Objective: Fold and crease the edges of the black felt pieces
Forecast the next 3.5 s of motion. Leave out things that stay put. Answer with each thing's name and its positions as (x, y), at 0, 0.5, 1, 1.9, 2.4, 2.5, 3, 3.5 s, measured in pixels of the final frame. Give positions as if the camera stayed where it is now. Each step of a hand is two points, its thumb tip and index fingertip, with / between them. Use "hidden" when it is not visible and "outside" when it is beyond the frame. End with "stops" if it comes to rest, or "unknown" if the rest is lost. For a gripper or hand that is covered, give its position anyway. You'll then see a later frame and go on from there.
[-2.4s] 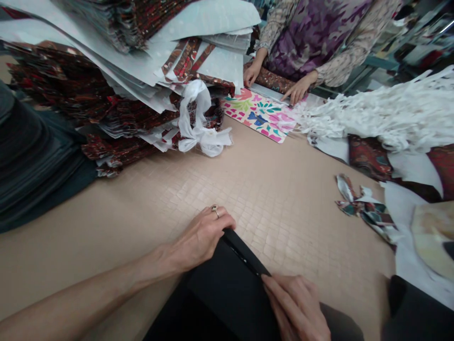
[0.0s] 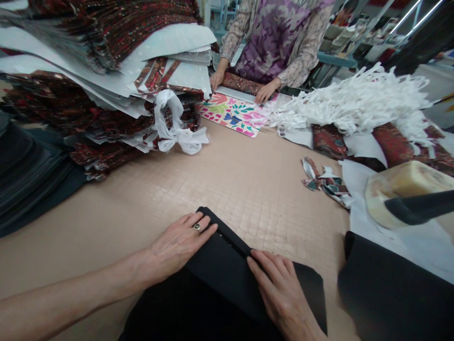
black felt piece: (227, 273) (240, 282) (248, 291) (268, 295) (224, 267) (227, 266) (233, 261) (232, 263)
left hand: (193, 237)/(214, 226) (222, 263)/(242, 250) (228, 271)/(251, 261) (238, 288)/(258, 269) (263, 292)/(285, 272) (272, 299)/(297, 275) (277, 294)/(308, 276) (286, 291)/(315, 278)
right hand: (264, 276)/(246, 261) (271, 276)/(264, 258) (278, 270)/(266, 268) (326, 297)/(303, 277) (326, 299)/(304, 277) (328, 297)/(309, 278) (345, 303)/(330, 284) (352, 303)/(340, 282)

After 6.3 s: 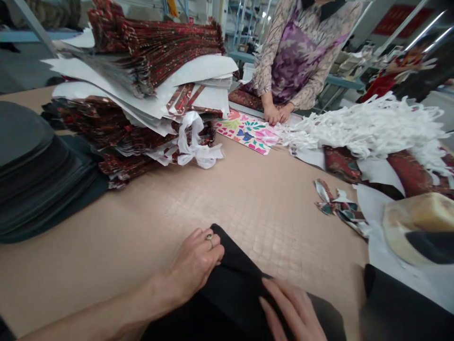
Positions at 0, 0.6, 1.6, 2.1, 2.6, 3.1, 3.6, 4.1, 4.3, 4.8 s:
black felt piece: (238, 286) (225, 278) (227, 283) (235, 284) (231, 276) (214, 269) (210, 266) (216, 273) (224, 276) (228, 282)
left hand: (218, 253)/(217, 264) (213, 248)/(217, 244) (200, 266)/(221, 254) (208, 265)/(221, 272) (219, 253)/(212, 257) (218, 230)/(217, 235) (216, 229)/(218, 238) (216, 229)/(217, 238) (215, 230)/(215, 236) (222, 237)/(224, 244)
right hand: (261, 294)/(258, 276) (250, 273)/(244, 266) (247, 302)/(249, 281) unknown

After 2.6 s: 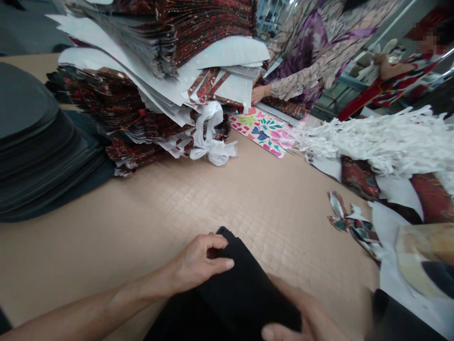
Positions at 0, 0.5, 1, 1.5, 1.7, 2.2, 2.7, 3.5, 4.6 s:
black felt piece: (245, 294) (221, 277) (218, 274) (223, 281) (231, 285) (235, 293) (251, 305) (263, 332) (243, 302)
left hand: (232, 264)/(223, 267) (229, 236)/(226, 239) (226, 234)/(226, 243) (226, 233)/(225, 242) (223, 233)/(223, 240) (231, 243)/(233, 251) (219, 262)/(243, 253) (249, 291)/(271, 283) (210, 250)/(229, 241)

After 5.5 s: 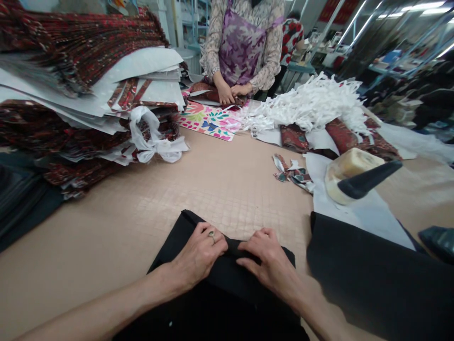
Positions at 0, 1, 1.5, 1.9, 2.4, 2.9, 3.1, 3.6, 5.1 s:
black felt piece: (227, 275) (223, 275) (229, 275) (229, 278) (235, 275) (248, 276) (247, 274) (221, 255) (219, 246)
left hand: (219, 247)/(226, 254) (220, 252)/(225, 255) (221, 253)/(224, 256) (219, 250)/(230, 250) (220, 255)/(238, 248) (221, 261)/(244, 250) (232, 255)/(249, 254) (258, 263)/(283, 254) (263, 262)/(291, 256)
right hand: (240, 259)/(238, 254) (232, 266)/(229, 254) (267, 263)/(261, 239) (247, 252)/(242, 252) (270, 256)/(255, 251) (298, 267)/(281, 252) (299, 266)/(280, 253) (309, 265)/(296, 254) (313, 271)/(299, 252)

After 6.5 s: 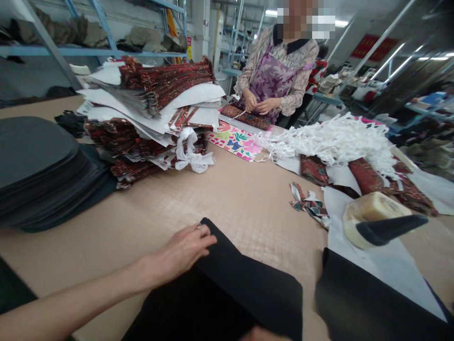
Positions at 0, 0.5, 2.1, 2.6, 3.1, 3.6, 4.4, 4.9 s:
black felt piece: (245, 279) (215, 261) (200, 251) (203, 257) (200, 253) (199, 254) (219, 262) (221, 266)
left hand: (200, 259)/(211, 255) (203, 240)/(204, 250) (197, 211)/(200, 210) (193, 231)/(205, 226) (195, 230)/(203, 226) (195, 230)/(206, 224) (199, 237)/(212, 229) (196, 237)/(212, 229)
right hand: (248, 304)/(237, 296) (226, 254)/(229, 245) (212, 244)/(213, 235) (211, 230)/(215, 232) (211, 232)/(208, 224) (212, 233)/(208, 228) (243, 265)/(235, 255) (250, 273)/(239, 259)

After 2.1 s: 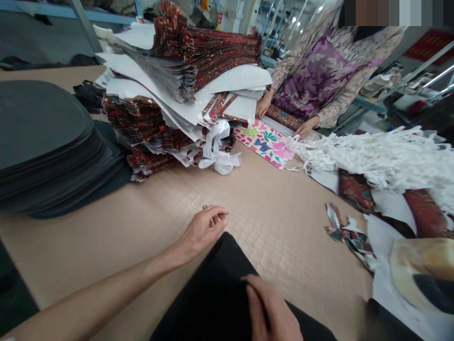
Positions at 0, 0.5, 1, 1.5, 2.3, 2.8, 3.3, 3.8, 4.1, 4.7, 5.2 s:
black felt piece: (227, 284) (225, 283) (222, 278) (222, 281) (244, 296) (248, 303) (248, 303) (256, 318) (261, 317) outside outside
left hand: (225, 228)/(228, 226) (215, 248)/(229, 243) (217, 246)/(227, 243) (220, 249)/(233, 243) (221, 258)/(238, 249) (219, 257)/(237, 249) (220, 260)/(242, 255) (240, 291)/(261, 277) (233, 264)/(252, 255) (258, 314)/(281, 308) (260, 330)/(283, 307)
right hand: (246, 280)/(246, 267) (237, 251)/(238, 251) (237, 254)/(234, 242) (238, 255)/(231, 245) (275, 306)/(266, 291) (284, 320)/(271, 298) (291, 324)/(273, 303) (286, 323)/(270, 301) (287, 319)/(275, 298) (315, 336)/(296, 319) outside

